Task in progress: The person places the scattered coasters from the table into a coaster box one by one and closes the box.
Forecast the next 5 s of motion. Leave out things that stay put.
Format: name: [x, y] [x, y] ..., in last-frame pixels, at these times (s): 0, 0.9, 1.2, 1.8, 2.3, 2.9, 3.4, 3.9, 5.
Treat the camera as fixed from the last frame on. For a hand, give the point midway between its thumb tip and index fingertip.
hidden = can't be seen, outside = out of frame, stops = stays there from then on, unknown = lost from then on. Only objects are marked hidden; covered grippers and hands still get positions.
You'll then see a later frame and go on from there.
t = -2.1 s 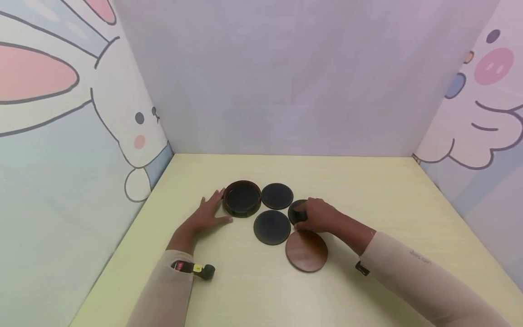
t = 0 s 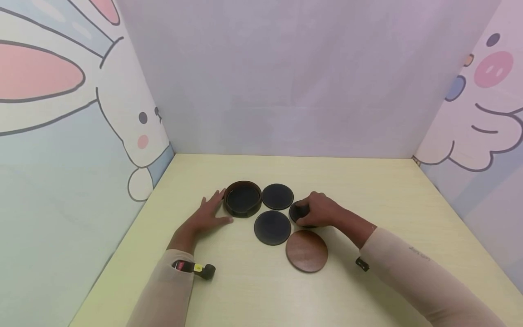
black round coaster: [305, 213] [302, 205] [298, 202] [282, 197] [273, 196] [256, 193] [247, 193] [241, 196] [242, 197]
right hand: [298, 216] [294, 208] [290, 204] [274, 199] [263, 199] [248, 196] [239, 194] [233, 195] [248, 184]

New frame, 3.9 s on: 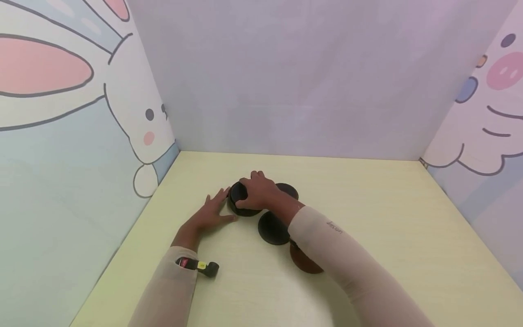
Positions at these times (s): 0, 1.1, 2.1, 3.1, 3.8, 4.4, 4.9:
black round coaster: [283, 194] [283, 194] [282, 197] [282, 196] [282, 192] [283, 188] [281, 181]
right hand: [238, 193] [253, 183] [273, 192] [273, 197] [272, 195] [275, 190] [272, 180]

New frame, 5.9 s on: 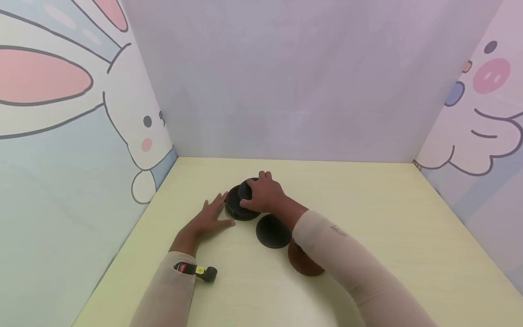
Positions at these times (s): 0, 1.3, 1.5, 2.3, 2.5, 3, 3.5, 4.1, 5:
black round coaster: [254, 191] [244, 199] stops
right hand: [244, 192] [234, 201] [235, 200] [237, 199] [240, 198] [248, 197] [254, 213] [258, 228] [261, 236]

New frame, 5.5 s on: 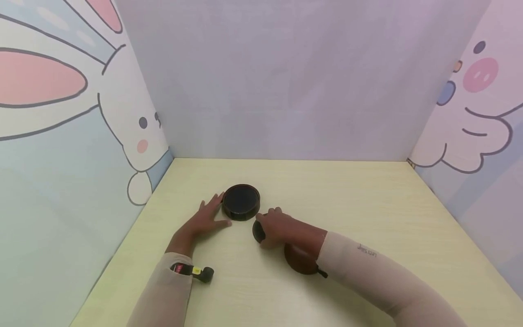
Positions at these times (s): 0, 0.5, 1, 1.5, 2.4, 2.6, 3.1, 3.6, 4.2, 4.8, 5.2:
black round coaster: [270, 231] [270, 230] [266, 230] [261, 226] [261, 213] [261, 207] [257, 192] [252, 191] [244, 194] [241, 198] [241, 198]
right hand: [259, 235] [258, 234] [256, 237] [251, 232] [250, 217] [251, 211] [248, 195] [241, 193] [233, 198] stops

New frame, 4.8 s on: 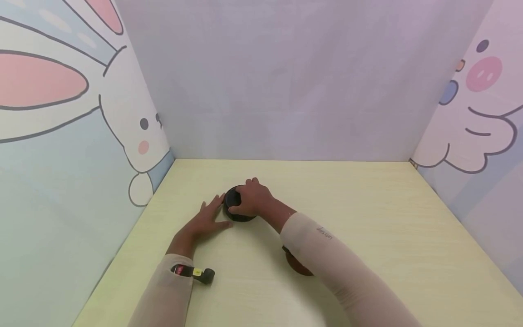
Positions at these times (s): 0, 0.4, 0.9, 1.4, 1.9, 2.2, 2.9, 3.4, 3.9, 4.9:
brown round coaster: [302, 260] [302, 260] [302, 260] [302, 260] [302, 260] [302, 260] [302, 260] [302, 260] [302, 260] [315, 254]
right hand: [233, 202] [233, 201] [233, 200] [241, 198] [242, 197] [246, 194] [271, 190] [281, 201] [286, 227] [308, 259]

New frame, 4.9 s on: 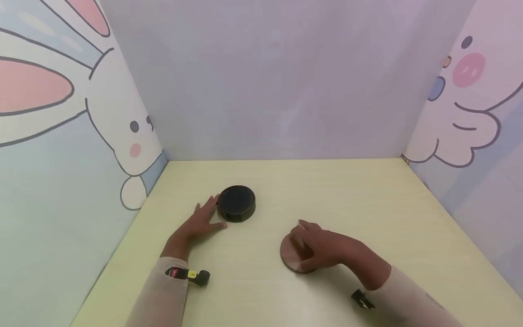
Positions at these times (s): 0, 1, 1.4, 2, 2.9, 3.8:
brown round coaster: [301, 252] [298, 251] [298, 251] [294, 247] [278, 216] [258, 196]
right hand: [297, 257] [295, 263] [294, 262] [290, 255] [271, 221] [249, 199]

